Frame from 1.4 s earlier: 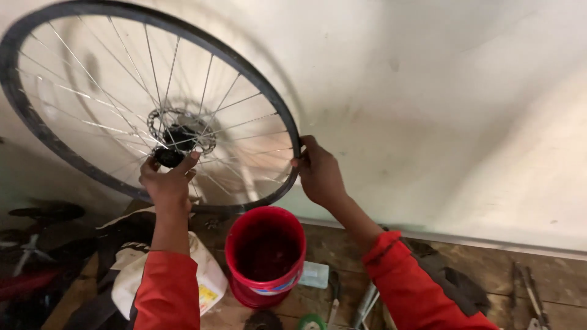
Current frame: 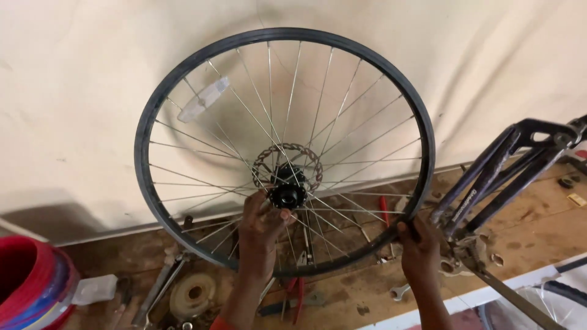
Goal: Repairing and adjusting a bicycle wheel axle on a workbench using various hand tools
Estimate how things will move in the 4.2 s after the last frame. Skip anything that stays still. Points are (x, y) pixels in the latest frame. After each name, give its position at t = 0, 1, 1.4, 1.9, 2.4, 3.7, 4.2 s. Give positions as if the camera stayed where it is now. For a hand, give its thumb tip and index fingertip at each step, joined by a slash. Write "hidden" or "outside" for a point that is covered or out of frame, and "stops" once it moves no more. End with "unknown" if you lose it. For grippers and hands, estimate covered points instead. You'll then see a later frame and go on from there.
bicycle wheel with disc rotor: (285, 156) (285, 160) (279, 165) (277, 171) stops
red-handled pliers: (295, 293) (295, 293) (295, 293) (295, 293) (295, 293) (307, 290) (334, 284)
left hand: (289, 214)/(273, 186) (281, 217)/(271, 192) (275, 211)/(263, 186) (276, 212)/(257, 189) (273, 215)/(254, 186) (304, 311)/(306, 291) (277, 275)/(257, 256)
right hand: (400, 224)/(396, 228) (380, 223)/(383, 211) (373, 218)/(380, 207) (369, 219)/(378, 209) (363, 243)/(371, 230) (313, 310)/(323, 304) (339, 301)/(353, 300)

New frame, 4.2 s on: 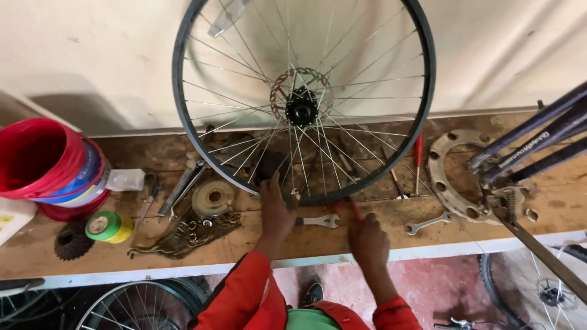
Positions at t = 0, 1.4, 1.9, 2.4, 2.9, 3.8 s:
bicycle wheel with disc rotor: (303, 84) (306, 82) (277, 18) (265, 41) stops
red-handled pliers: (349, 209) (366, 192) stops
silver axle with cone: hidden (352, 145) (352, 145) (352, 145) (352, 145) (369, 152)
short thin metal pin: hidden hidden (257, 102) (259, 113) (289, 192) (350, 218)
left hand: (295, 192)/(276, 171) (292, 159)/(288, 148) (252, 101)/(260, 102) (251, 114)/(255, 114) (280, 193)/(283, 184) (352, 202)/(349, 197)
right hand: (352, 225)/(366, 226) (388, 158)/(377, 170) (354, 126)/(342, 136) (337, 132)/(338, 136) (321, 202)/(317, 204) (384, 172)/(387, 169)

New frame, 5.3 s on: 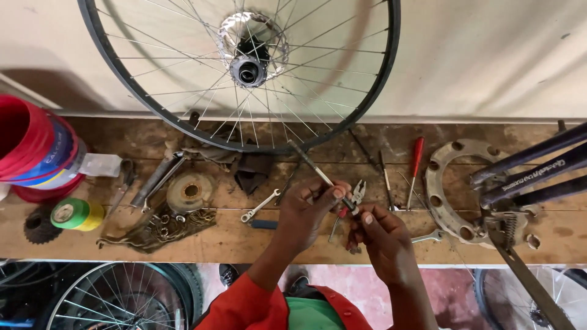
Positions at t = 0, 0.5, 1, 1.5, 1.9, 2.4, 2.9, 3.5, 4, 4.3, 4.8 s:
silver axle with cone: (323, 177) (328, 188) (316, 195) (313, 208) (307, 216) (307, 212) (314, 210) (301, 214) (281, 204) (298, 202) (342, 185)
left hand: (340, 190)/(347, 188) (351, 201)/(333, 213) (333, 210)/(336, 204) (323, 220)/(335, 205) (326, 229)/(314, 230) (314, 224)/(324, 210) (324, 225)/(319, 223) (316, 224)/(309, 221) (304, 215)/(296, 210) (306, 217)/(299, 218) (346, 205)/(343, 196)
right hand: (365, 214)/(354, 216) (362, 228)/(353, 221) (354, 238)/(350, 227) (353, 247)/(349, 239) (351, 256)/(348, 245) (351, 252)/(342, 243) (353, 253)/(346, 242) (335, 258)/(331, 244) (302, 245)/(300, 227) (311, 232)/(306, 234) (355, 200)/(348, 206)

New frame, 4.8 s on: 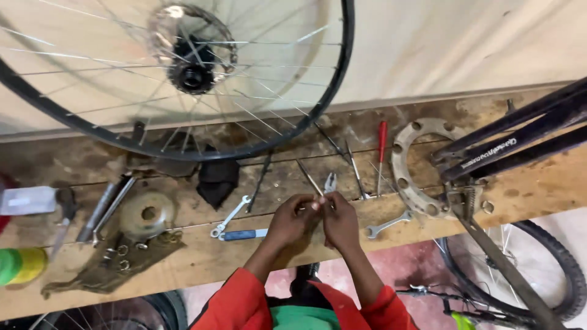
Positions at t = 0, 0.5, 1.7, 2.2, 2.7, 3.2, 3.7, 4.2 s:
dark axle with cone and locknut: (332, 143) (332, 143) (295, 192) (258, 226) (246, 235) (255, 243) (267, 231) (278, 218)
left hand: (319, 204)/(315, 194) (316, 182)/(316, 177) (298, 200)/(315, 188) (260, 239)/(284, 221) (235, 245)/(264, 232) (246, 258)/(276, 234) (252, 254)/(287, 230) (273, 239)/(288, 220)
right hand: (327, 196)/(321, 203) (339, 180)/(338, 180) (385, 241)/(348, 262) (363, 239)/(330, 263) (316, 288)/(317, 262) (321, 290)/(336, 262) (338, 249)/(343, 238) (348, 226)/(345, 216)

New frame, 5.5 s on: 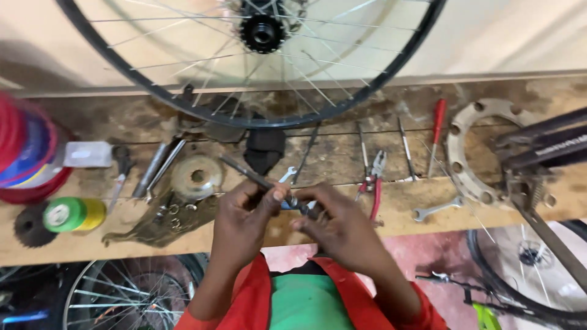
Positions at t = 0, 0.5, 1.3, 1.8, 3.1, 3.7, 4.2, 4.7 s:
dark axle with cone and locknut: (271, 188) (303, 192) (334, 171) (347, 165) stops
bare threaded axle: (406, 148) (406, 148) (409, 151) (410, 158) (382, 177) (378, 185) (379, 193) (364, 183)
left hand: (280, 190)/(286, 191) (307, 202)/(315, 188) (338, 170)/(328, 172) (356, 164)/(350, 167) (371, 189)/(387, 161) (361, 192)/(371, 163) (357, 195)/(364, 187) (343, 184)/(350, 162)
right hand: (293, 224)/(292, 197) (323, 225)/(323, 236) (407, 183)/(417, 179) (422, 201)/(419, 203) (452, 216)/(469, 203) (469, 239)/(452, 227) (487, 261)/(441, 251) (441, 239)/(436, 232)

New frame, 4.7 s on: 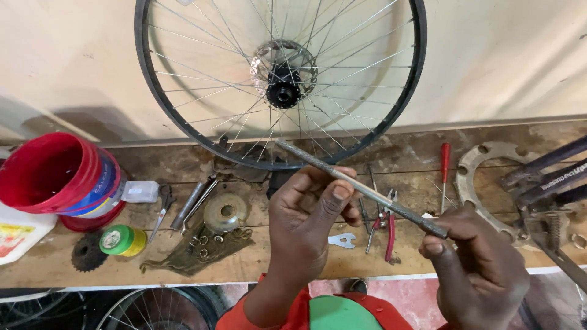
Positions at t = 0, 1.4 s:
bare threaded axle: (361, 188) (347, 209)
left hand: (345, 187)/(351, 174) (327, 202)/(324, 212)
right hand: (430, 235)/(429, 233) (456, 258)/(445, 229)

